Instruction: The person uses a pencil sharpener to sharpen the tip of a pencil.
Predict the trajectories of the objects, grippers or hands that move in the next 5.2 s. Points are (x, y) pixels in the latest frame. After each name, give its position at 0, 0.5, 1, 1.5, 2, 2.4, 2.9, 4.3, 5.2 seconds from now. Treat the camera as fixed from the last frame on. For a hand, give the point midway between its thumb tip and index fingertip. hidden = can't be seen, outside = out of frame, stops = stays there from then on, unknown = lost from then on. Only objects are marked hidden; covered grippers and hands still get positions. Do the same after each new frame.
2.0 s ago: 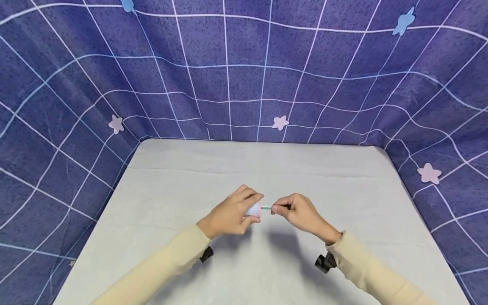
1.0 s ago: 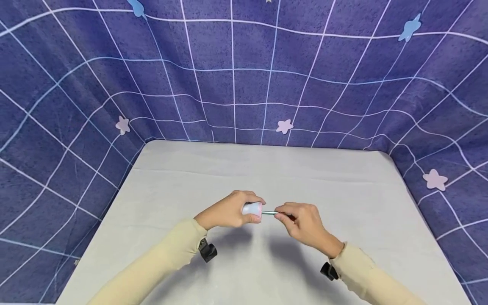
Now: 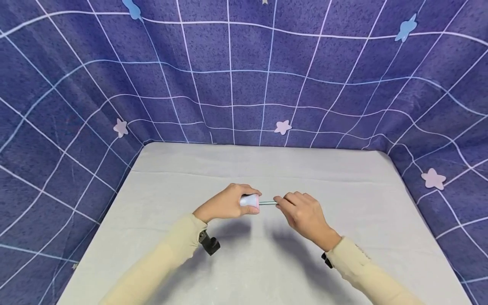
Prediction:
light blue and pink pencil sharpener: (249, 202) (255, 209) (258, 213) (249, 201) (259, 214) (260, 210) (250, 201) (250, 201) (258, 225)
green pencil: (271, 203) (275, 207) (276, 210) (271, 205) (274, 209) (274, 206) (273, 204) (272, 205) (274, 220)
left hand: (256, 203) (259, 208) (259, 210) (256, 205) (261, 210) (261, 206) (258, 204) (257, 205) (259, 221)
right hand: (271, 201) (269, 211) (270, 214) (269, 205) (266, 211) (268, 209) (271, 201) (271, 205) (268, 223)

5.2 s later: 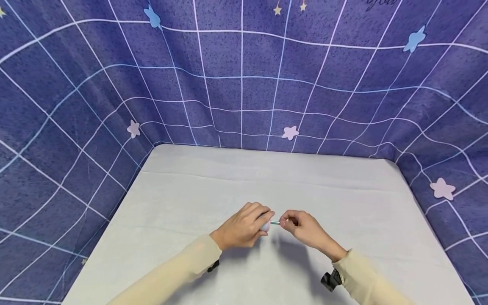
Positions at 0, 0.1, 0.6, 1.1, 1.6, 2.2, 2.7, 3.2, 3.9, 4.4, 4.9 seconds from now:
light blue and pink pencil sharpener: (265, 226) (264, 223) (258, 210) (260, 217) (265, 223) (259, 212) (263, 224) (259, 211) (261, 218) (260, 220) (257, 212)
green pencil: (281, 223) (281, 221) (279, 211) (280, 218) (280, 221) (282, 217) (280, 224) (281, 215) stops
left hand: (266, 223) (266, 221) (263, 211) (267, 220) (266, 221) (267, 217) (267, 224) (265, 215) stops
right hand: (275, 225) (276, 224) (277, 213) (274, 218) (274, 223) (279, 217) (274, 228) (277, 216) (273, 221) (275, 221) (278, 217)

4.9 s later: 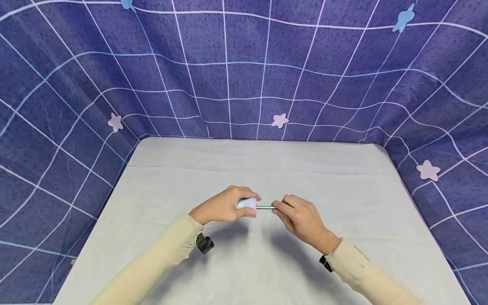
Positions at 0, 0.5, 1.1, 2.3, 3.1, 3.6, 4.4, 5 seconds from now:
light blue and pink pencil sharpener: (246, 204) (261, 223) (248, 201) (248, 204) (258, 207) (254, 202) (251, 203) (255, 215)
green pencil: (269, 208) (275, 219) (271, 204) (271, 208) (278, 205) (275, 200) (272, 203) (273, 214)
left hand: (255, 208) (262, 216) (256, 205) (257, 207) (260, 206) (259, 202) (256, 203) (258, 214)
right hand: (268, 209) (270, 223) (269, 203) (271, 207) (273, 209) (271, 201) (270, 205) (267, 219)

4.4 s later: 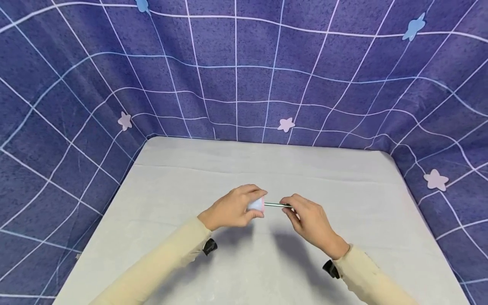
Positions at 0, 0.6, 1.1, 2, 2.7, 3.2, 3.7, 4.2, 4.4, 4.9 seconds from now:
light blue and pink pencil sharpener: (256, 205) (260, 217) (258, 212) (259, 216) (255, 203) (256, 209) (263, 217) (254, 203) (255, 206) (263, 223)
green pencil: (278, 205) (278, 217) (278, 212) (278, 214) (276, 206) (276, 209) (278, 215) (276, 206) (278, 210) (279, 220)
left hand: (262, 205) (264, 216) (262, 210) (264, 214) (262, 204) (263, 210) (266, 215) (261, 206) (263, 208) (267, 219)
right hand: (276, 207) (273, 221) (275, 215) (273, 217) (274, 205) (270, 212) (271, 218) (276, 206) (275, 209) (274, 222)

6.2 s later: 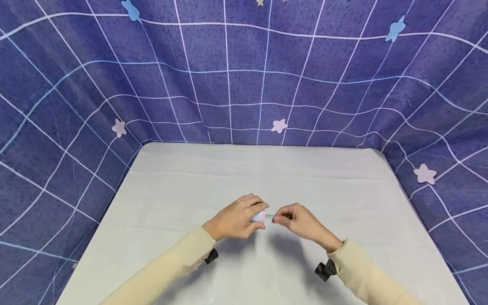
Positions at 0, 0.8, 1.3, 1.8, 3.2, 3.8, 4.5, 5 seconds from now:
light blue and pink pencil sharpener: (258, 218) (253, 206) (258, 210) (253, 204) (258, 211) (252, 206) (254, 210) (257, 214)
green pencil: (275, 217) (273, 206) (276, 207) (273, 204) (274, 209) (272, 204) (274, 209) (273, 211)
left hand: (261, 216) (260, 206) (261, 208) (259, 205) (261, 210) (258, 204) (261, 210) (260, 212)
right hand: (267, 220) (267, 206) (269, 209) (270, 204) (267, 212) (270, 206) (267, 211) (267, 215)

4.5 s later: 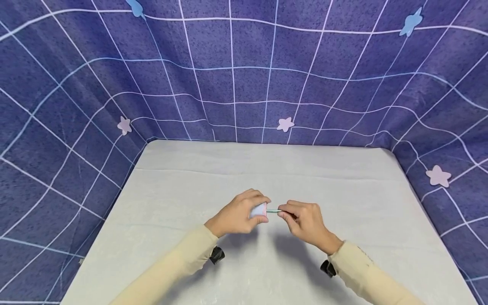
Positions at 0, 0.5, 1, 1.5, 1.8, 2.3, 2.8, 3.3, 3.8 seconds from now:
light blue and pink pencil sharpener: (258, 211) (261, 216) (254, 203) (261, 217) (263, 219) (255, 208) (260, 219) (256, 208) (248, 202)
left hand: (265, 212) (264, 213) (261, 206) (265, 215) (265, 217) (261, 208) (264, 217) (262, 208) (251, 202)
right hand: (272, 212) (272, 216) (277, 204) (274, 217) (275, 220) (273, 210) (273, 220) (269, 209) (281, 210)

